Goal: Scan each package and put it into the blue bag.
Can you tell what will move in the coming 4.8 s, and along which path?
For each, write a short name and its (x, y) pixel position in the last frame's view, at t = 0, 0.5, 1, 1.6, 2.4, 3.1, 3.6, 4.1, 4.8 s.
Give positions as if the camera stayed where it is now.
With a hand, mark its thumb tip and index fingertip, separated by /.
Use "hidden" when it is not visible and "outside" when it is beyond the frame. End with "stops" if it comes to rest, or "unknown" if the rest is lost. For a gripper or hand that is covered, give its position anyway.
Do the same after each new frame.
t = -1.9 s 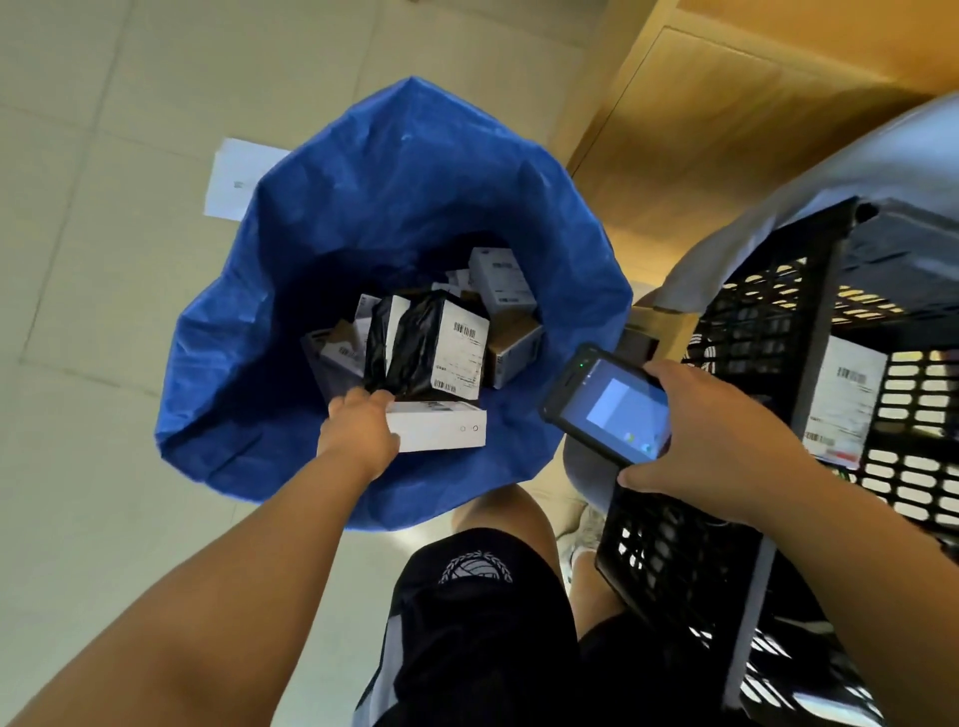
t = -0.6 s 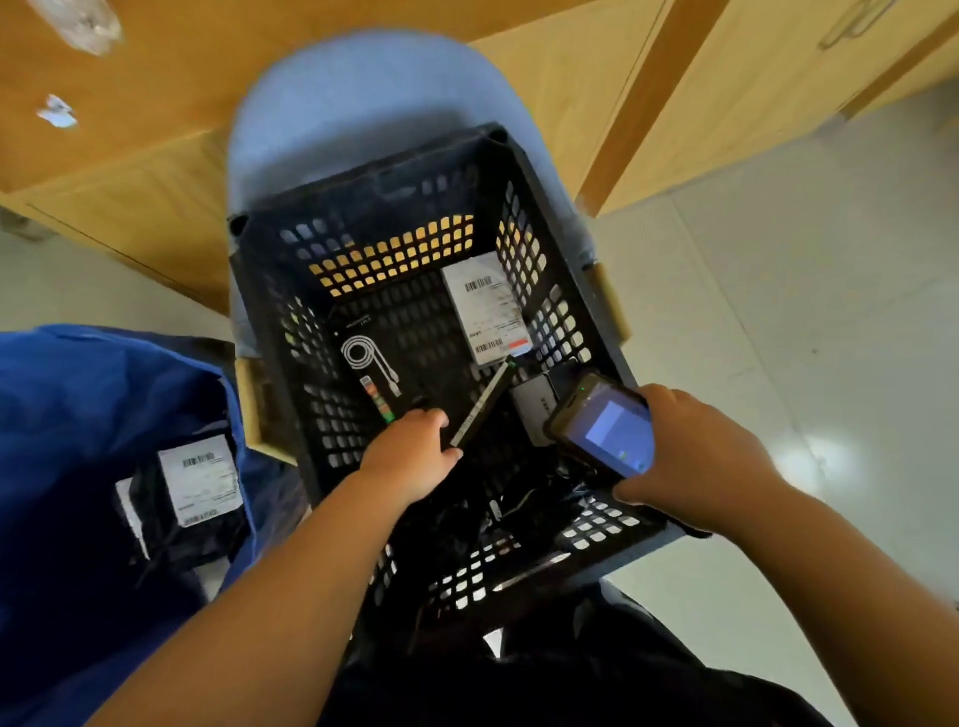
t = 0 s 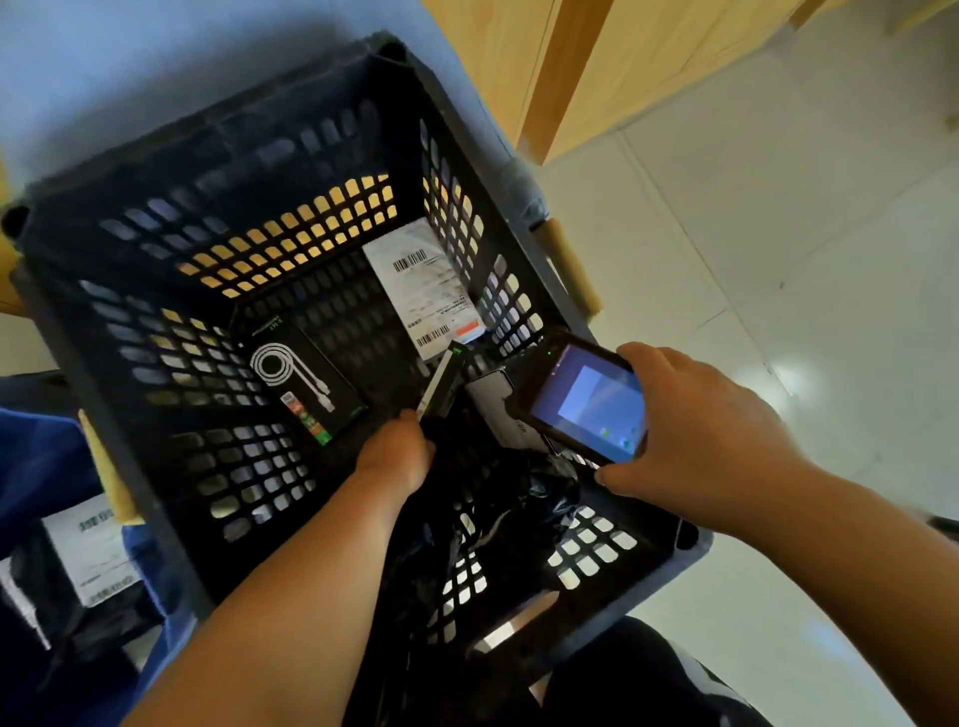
black handheld scanner: (587, 402) (596, 391) (569, 328) (594, 336) (497, 352) outside outside outside (552, 425)
slim black box with white label: (441, 387) (387, 320) (433, 358) (418, 350) (313, 341) outside (95, 615) (105, 600) (128, 605)
left hand: (426, 438)/(411, 426) (387, 380)/(365, 370) (448, 372)/(425, 352) (408, 362)/(384, 345) (276, 361)/(225, 328) outside outside outside (354, 425)/(345, 406)
right hand: (592, 466)/(612, 371) (596, 468)/(620, 353) (572, 402)/(596, 297) (592, 406)/(619, 303) (529, 449)/(533, 307) outside outside outside (549, 515)/(589, 393)

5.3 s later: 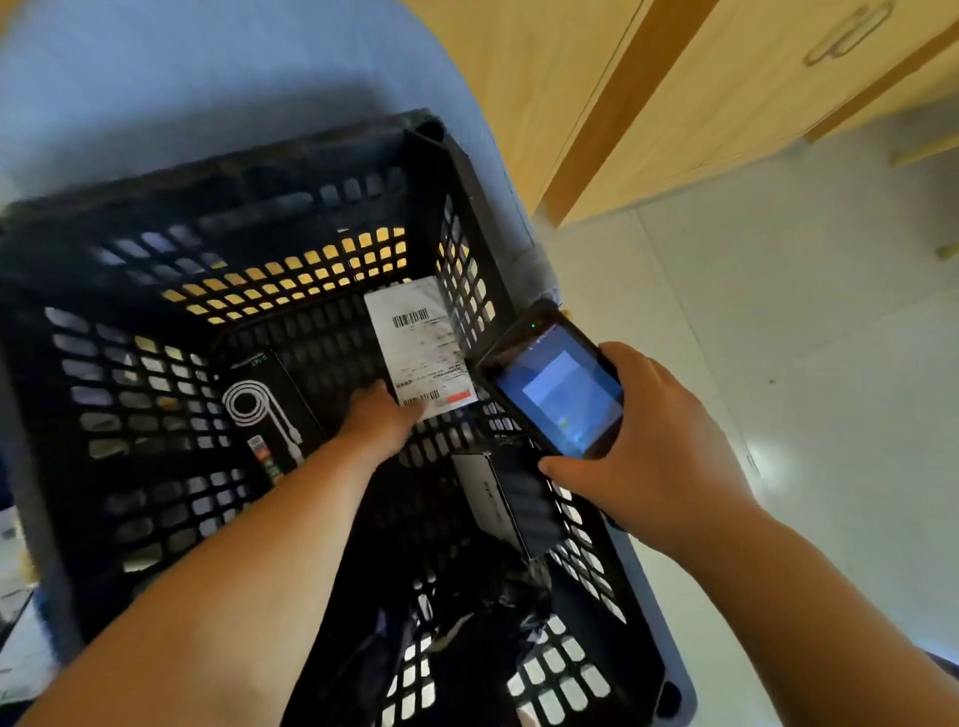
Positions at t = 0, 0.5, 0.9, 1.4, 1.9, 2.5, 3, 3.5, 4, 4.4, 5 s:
black handheld scanner: (551, 385) (549, 384) (549, 395) (534, 469) (459, 511) outside outside outside outside (479, 604) (702, 563)
white box with red-marked label: (421, 346) (422, 346) (411, 368) (306, 387) (204, 411) outside outside (23, 660) (62, 613) stops
thick black box with green-striped label: (506, 499) (506, 499) (506, 499) (506, 499) (506, 499) (506, 499) (506, 499) (506, 499) (506, 499) (506, 499) (504, 520)
left hand: (422, 396)/(392, 384) (416, 382)/(394, 379) (416, 407)/(395, 390) (291, 472)/(233, 405) (171, 534)/(89, 456) outside outside outside outside (165, 594)/(160, 565) (538, 498)/(513, 423)
right hand: (540, 462)/(586, 356) (536, 460)/(584, 339) (541, 474)/(585, 367) (554, 579)/(582, 425) (484, 653)/(508, 443) outside outside outside outside outside/(532, 550) (692, 658)/(735, 526)

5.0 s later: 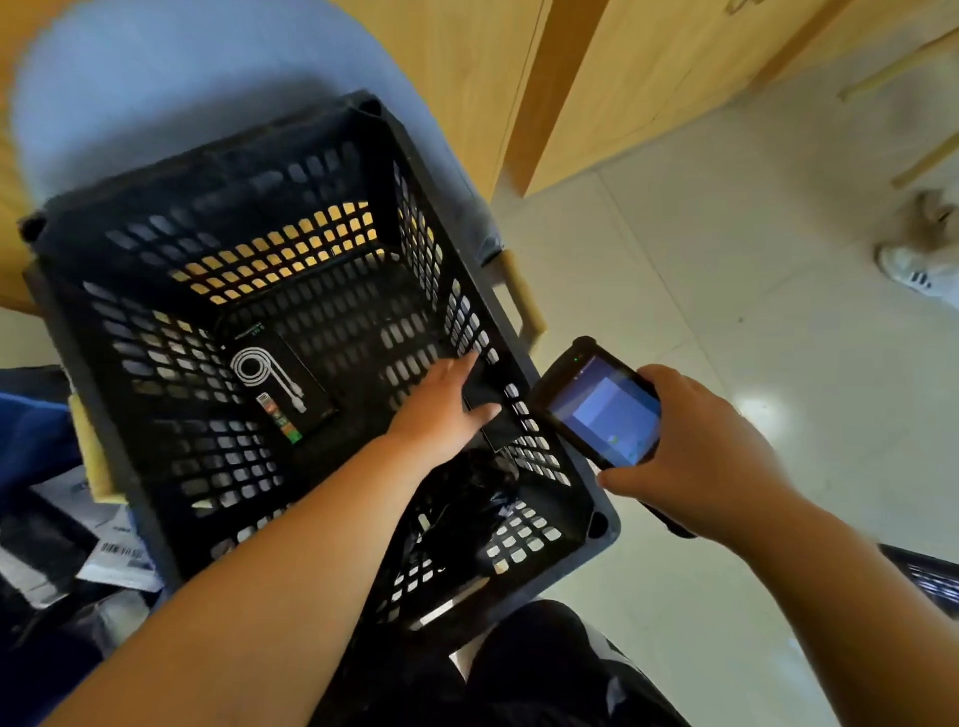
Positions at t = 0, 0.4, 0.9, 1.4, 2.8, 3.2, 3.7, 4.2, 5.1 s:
black handheld scanner: (601, 408) (594, 412) (572, 391) (542, 408) (361, 391) (68, 548) outside outside (359, 473)
thick black box with green-striped label: (467, 434) (474, 443) (387, 387) (368, 387) (151, 408) outside outside outside (39, 648)
left hand: (495, 402)/(471, 348) (429, 446)/(460, 395) (384, 417)/(351, 380) (359, 433)/(324, 400) (130, 423)/(54, 411) outside outside outside (89, 506)/(81, 481)
right hand: (595, 471)/(626, 380) (592, 479)/(619, 379) (567, 467)/(596, 362) (542, 479)/(565, 373) (371, 487)/(382, 327) (91, 659)/(86, 455) outside outside (366, 568)/(388, 441)

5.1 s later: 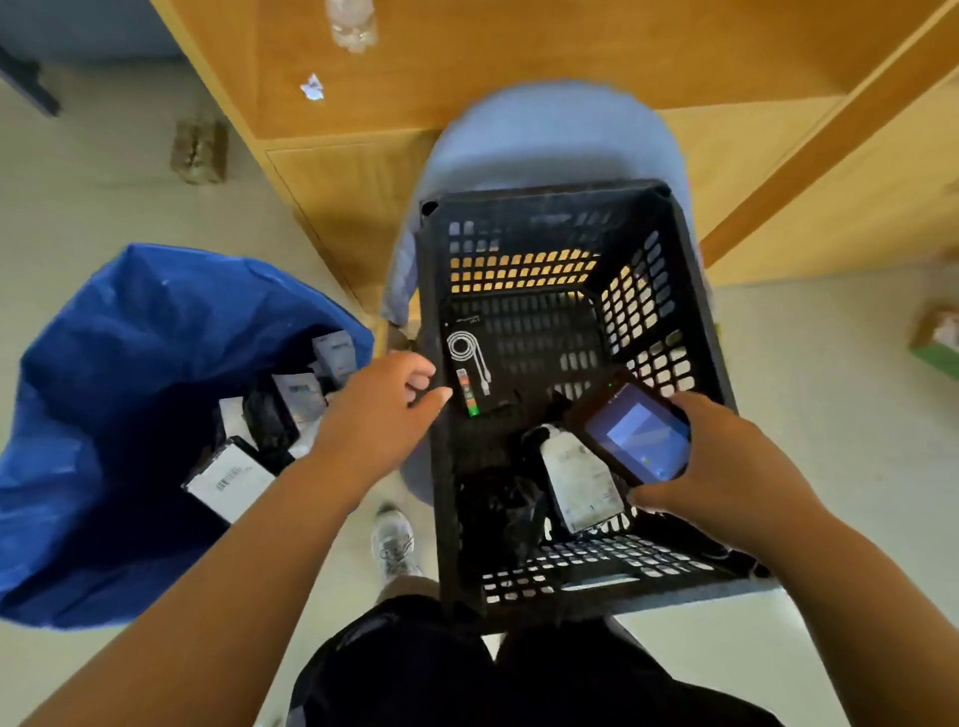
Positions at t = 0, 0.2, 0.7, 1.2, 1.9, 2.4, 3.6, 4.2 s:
black handheld scanner: (631, 430) (700, 449) (724, 455) (716, 449) (729, 425) (693, 395) (290, 378) (312, 368)
black plastic parcel with square label: (577, 478) (577, 478) (577, 478) (582, 484) (579, 382) (545, 322) (233, 458) (243, 499)
left hand: (449, 385)/(438, 369) (538, 426)/(523, 410) (570, 453)/(538, 414) (561, 466)/(532, 434) (552, 374)/(538, 363) (516, 331)/(498, 307) (170, 478)/(143, 483) (223, 481)/(211, 486)
right hand: (622, 497)/(654, 417) (693, 507)/(726, 441) (713, 507)/(749, 445) (707, 498)/(744, 429) (720, 475)/(753, 410) (693, 463)/(716, 372) (290, 433)/(311, 349) (307, 424)/(338, 336)

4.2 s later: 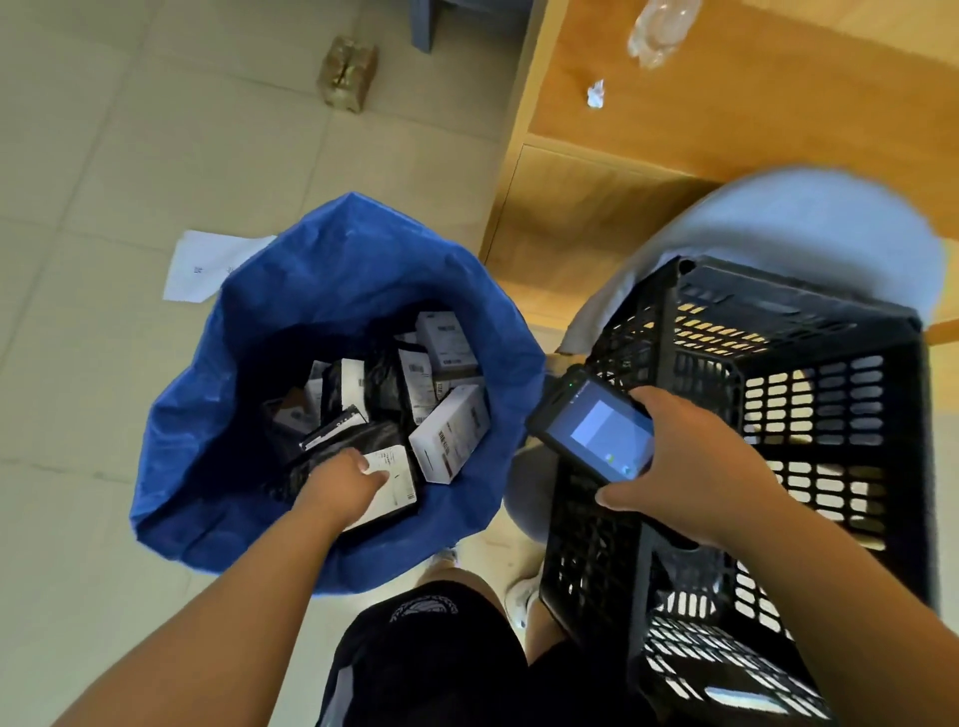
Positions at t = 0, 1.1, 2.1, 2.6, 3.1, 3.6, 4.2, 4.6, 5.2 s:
black handheld scanner: (595, 429) (850, 512) (789, 501) (833, 518) outside outside (729, 494) (603, 483) (669, 496)
black plastic parcel with square label: (364, 477) (333, 481) stops
slim black box with cable picture: (604, 402) (604, 402) (636, 403) (676, 414) (742, 402) (719, 389) (464, 388) (392, 445) (392, 446)
left hand: (384, 471)/(363, 467) (662, 451)/(620, 426) (648, 455)/(624, 402) (685, 441)/(673, 429) (758, 451)/(739, 425) (740, 451)/(728, 421) (470, 450)/(470, 439) (379, 485)/(361, 464) (430, 485)/(422, 475)
right hand: (590, 493)/(623, 401) (842, 557)/(869, 507) (782, 539)/(807, 498) (825, 558)/(852, 514) (950, 617)/outside outside (717, 580)/(758, 449) (592, 558)/(634, 442) (647, 573)/(696, 466)

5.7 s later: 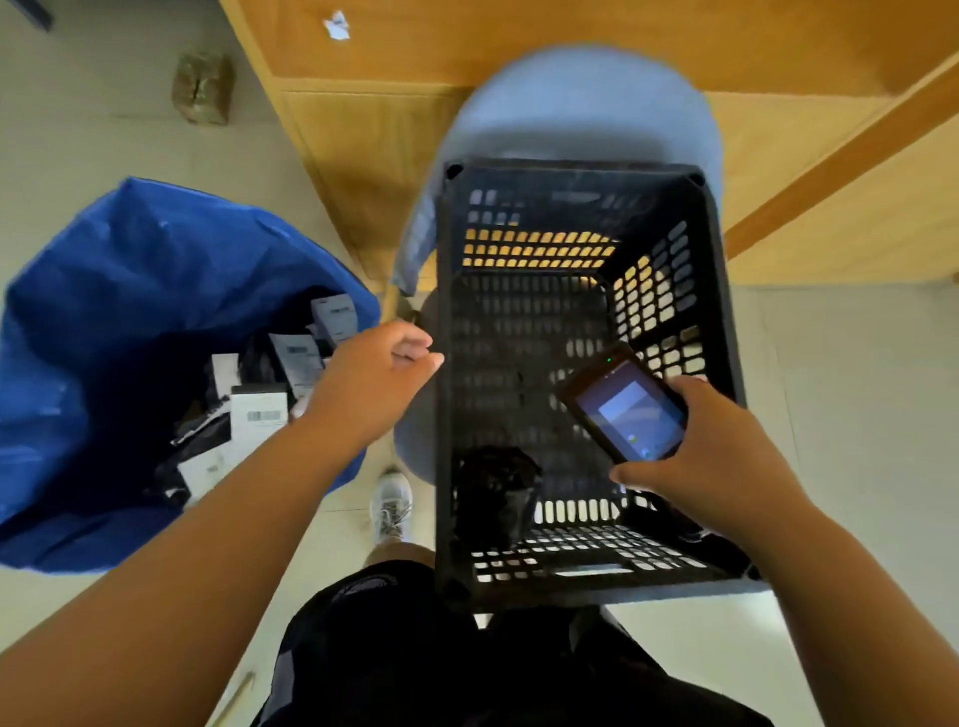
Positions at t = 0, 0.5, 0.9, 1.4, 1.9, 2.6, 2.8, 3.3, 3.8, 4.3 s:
black handheld scanner: (625, 409) (705, 466) (717, 476) (729, 466) (696, 439) (696, 444) (695, 442) (695, 445) (708, 424) (712, 411)
black plastic parcel with long label: (496, 496) (511, 489) (515, 476) (561, 376) (540, 405) (533, 397) (531, 402) (529, 457) (553, 364) (530, 285)
left hand: (443, 351)/(439, 340) (532, 494)/(486, 445) (526, 472)/(488, 443) (574, 430)/(552, 423) (529, 420)/(499, 402) (542, 394)/(525, 353) (538, 404)/(526, 352) (545, 455)/(533, 413) (566, 369)/(542, 343) (544, 297)/(503, 271)
right hand: (608, 474)/(656, 383) (697, 527)/(722, 448) (707, 536)/(736, 468) (719, 523)/(748, 453) (684, 490)/(720, 422) (685, 494)/(720, 420) (685, 492)/(718, 419) (684, 491)/(720, 417) (699, 477)/(734, 407) (708, 480)/(736, 391)

